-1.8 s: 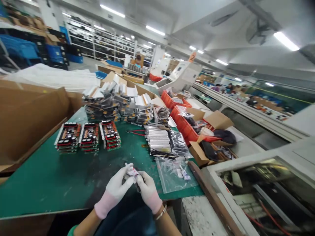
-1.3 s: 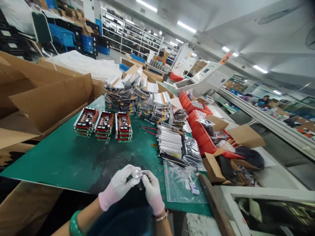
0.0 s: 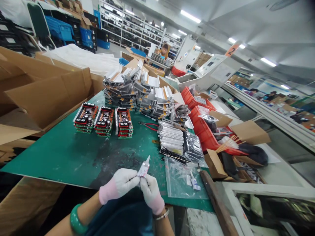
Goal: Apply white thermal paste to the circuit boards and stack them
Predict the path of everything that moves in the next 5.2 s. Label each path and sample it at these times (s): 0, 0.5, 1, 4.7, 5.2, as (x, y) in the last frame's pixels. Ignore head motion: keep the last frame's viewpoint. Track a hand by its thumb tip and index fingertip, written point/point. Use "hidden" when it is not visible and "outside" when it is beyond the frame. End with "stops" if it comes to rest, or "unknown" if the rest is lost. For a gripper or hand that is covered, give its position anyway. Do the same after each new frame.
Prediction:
right hand: (140, 176)/(139, 188) (141, 176)/(136, 183) (140, 177)/(134, 185) unknown

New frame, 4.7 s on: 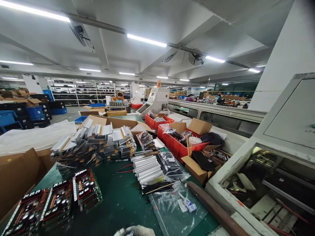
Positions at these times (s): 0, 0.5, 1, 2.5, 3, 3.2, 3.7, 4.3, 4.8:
white thermal paste tube: hidden hidden (144, 216) (198, 190) (203, 195) (204, 201) (158, 219) (138, 232) outside
red and black circuit board: (86, 184) (86, 184) (86, 184) hidden hidden hidden outside outside outside

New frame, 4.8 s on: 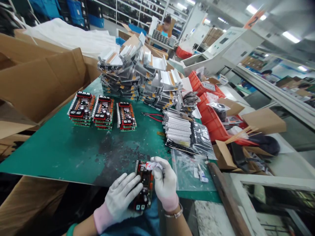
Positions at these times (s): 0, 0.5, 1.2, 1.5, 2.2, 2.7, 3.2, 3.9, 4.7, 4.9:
white thermal paste tube: (152, 166) (162, 171) (159, 182) (148, 184) (137, 173) (168, 182) (151, 201) (157, 215) (138, 220) (150, 222)
right hand: (157, 167)/(153, 160) (168, 176)/(165, 169) (161, 192)/(159, 182) (145, 195)/(144, 185) (132, 190)/(126, 179) (176, 185)/(174, 180) (156, 203)/(152, 194) (164, 228)/(161, 215) outside outside

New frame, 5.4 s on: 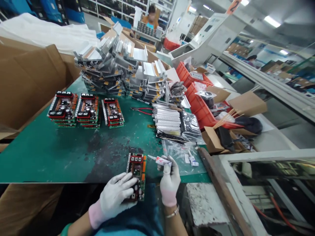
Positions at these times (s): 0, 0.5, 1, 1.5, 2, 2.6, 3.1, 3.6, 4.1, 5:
white thermal paste tube: (161, 161) (159, 162) (158, 165) (159, 169) (159, 176) (159, 180) (158, 184) (161, 184) (162, 160) (166, 163)
red and black circuit board: (136, 176) (136, 176) (136, 176) (136, 176) (136, 176) (136, 177) (137, 177) (136, 176) (138, 130) (136, 130)
red and black circuit board: (113, 111) (113, 111) (113, 111) (113, 111) (113, 111) (113, 111) (113, 111) (113, 111) (113, 111) (130, 162)
left hand: (137, 199)/(132, 194) (136, 198)/(132, 194) (137, 197)/(131, 195) (136, 199)/(132, 195) (136, 199)/(132, 194) (135, 199)/(133, 194) (135, 200)/(133, 193) (136, 195)/(134, 190) (138, 141)/(141, 134) (131, 179)/(133, 179)
right hand: (168, 162)/(167, 157) (165, 161)/(164, 157) (163, 166)/(162, 161) (164, 170)/(163, 165) (164, 178)/(163, 173) (165, 182)/(164, 176) (164, 186)/(162, 180) (166, 187)/(165, 181) (169, 164)/(168, 159) (174, 161)/(166, 160)

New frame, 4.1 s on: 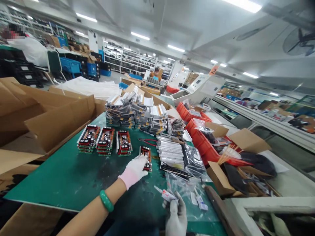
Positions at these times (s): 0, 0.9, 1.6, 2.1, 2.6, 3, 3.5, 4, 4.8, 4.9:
white thermal paste tube: (167, 195) (172, 198) (150, 187) (152, 188) (153, 204) (135, 201) (136, 201) (145, 228) outside outside
red and black circuit board: (124, 141) (136, 192) (139, 216) (139, 215) (139, 216) (139, 212) (138, 212) (139, 214) stops
left hand: (145, 171)/(148, 164) (136, 211)/(138, 211) outside/(138, 213) outside/(137, 213) (137, 235)/(138, 213) (135, 233)/(137, 208) (137, 234)/(137, 209) outside/(138, 213) stops
right hand: (174, 200)/(174, 195) (180, 196)/(172, 195) (154, 186)/(152, 180) (154, 186)/(152, 181) (157, 209)/(154, 205) (134, 220)/(127, 215) (136, 219)/(129, 211) (150, 228)/(146, 224) outside outside

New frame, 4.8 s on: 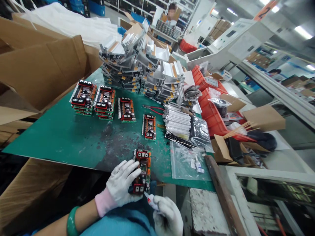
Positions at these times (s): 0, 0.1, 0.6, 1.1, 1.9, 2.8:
white thermal paste tube: (153, 203) (151, 204) (134, 198) (172, 179) (166, 161) (166, 167)
left hand: (142, 190)/(141, 171) (142, 191)/(141, 171) (140, 188)/(141, 170) (142, 192)/(143, 183) (140, 192)/(139, 186) (140, 192)/(139, 186)
right hand: (159, 215)/(155, 204) (155, 218)/(151, 209) (128, 216)/(123, 215) (179, 183)/(179, 175) (172, 161)/(170, 158) (171, 168)/(169, 164)

